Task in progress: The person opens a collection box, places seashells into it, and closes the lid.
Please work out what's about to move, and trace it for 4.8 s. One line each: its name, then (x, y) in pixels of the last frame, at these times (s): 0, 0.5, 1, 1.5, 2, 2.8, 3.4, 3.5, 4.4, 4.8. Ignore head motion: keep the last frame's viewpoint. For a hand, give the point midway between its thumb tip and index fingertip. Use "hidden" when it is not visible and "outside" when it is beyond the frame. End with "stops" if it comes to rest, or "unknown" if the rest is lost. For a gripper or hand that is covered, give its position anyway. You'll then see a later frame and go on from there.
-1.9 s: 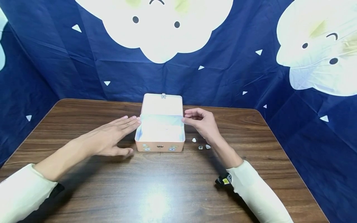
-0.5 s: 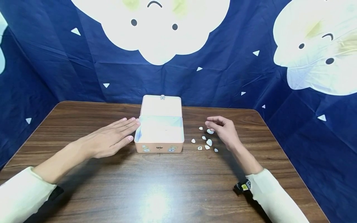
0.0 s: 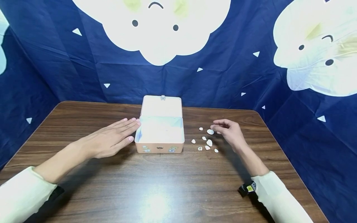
right hand: (208, 124) (210, 126) (209, 129) (206, 132) stops

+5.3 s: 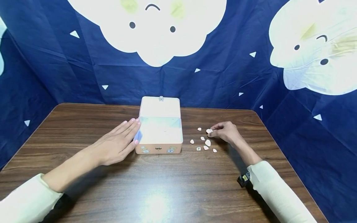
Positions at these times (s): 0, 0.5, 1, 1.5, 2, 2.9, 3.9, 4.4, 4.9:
large white oval seashell: (209, 131) (209, 131) (209, 130) (208, 128) (204, 123) (189, 118) (179, 115) (174, 115) (167, 116)
right hand: (206, 134) (205, 133) (205, 133) (203, 130) (200, 125) (184, 120) (173, 118) (168, 117) (162, 118)

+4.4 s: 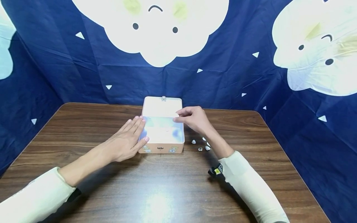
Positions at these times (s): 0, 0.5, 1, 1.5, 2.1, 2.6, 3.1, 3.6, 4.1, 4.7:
large white oval seashell: (176, 115) (169, 116) (164, 119) (160, 120) (162, 129) stops
right hand: (170, 117) (164, 118) (159, 121) (155, 122) (155, 123) (155, 123) (156, 122) (160, 122) (164, 122) (168, 121)

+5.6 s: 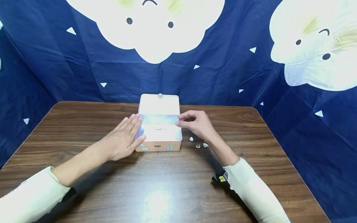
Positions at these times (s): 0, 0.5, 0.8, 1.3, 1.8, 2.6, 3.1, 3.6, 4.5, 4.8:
right hand: (172, 121) (178, 123) (181, 125) (185, 129) (187, 134) (187, 139) stops

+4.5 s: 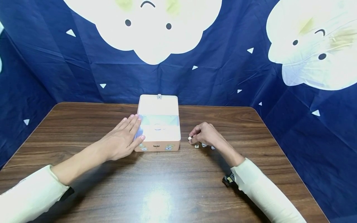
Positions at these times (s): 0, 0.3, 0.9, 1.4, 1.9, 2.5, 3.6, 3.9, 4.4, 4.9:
small white seashell: (190, 138) (190, 138) (191, 132) (189, 128) (187, 126) (184, 121) (173, 118) (170, 117) (165, 118) (163, 118)
right hand: (186, 141) (185, 141) (186, 135) (184, 129) (181, 128) (179, 122) (167, 120) (164, 120) (159, 121) (157, 119)

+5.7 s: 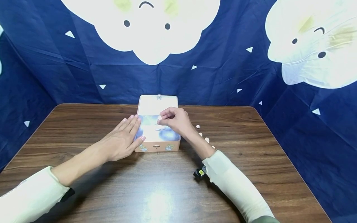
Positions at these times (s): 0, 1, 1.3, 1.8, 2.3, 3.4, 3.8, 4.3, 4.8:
small white seashell: (160, 118) (162, 133) stops
right hand: (154, 119) (154, 119) (155, 119) (159, 119) (163, 119) (183, 125) (191, 126) (200, 129) (205, 140)

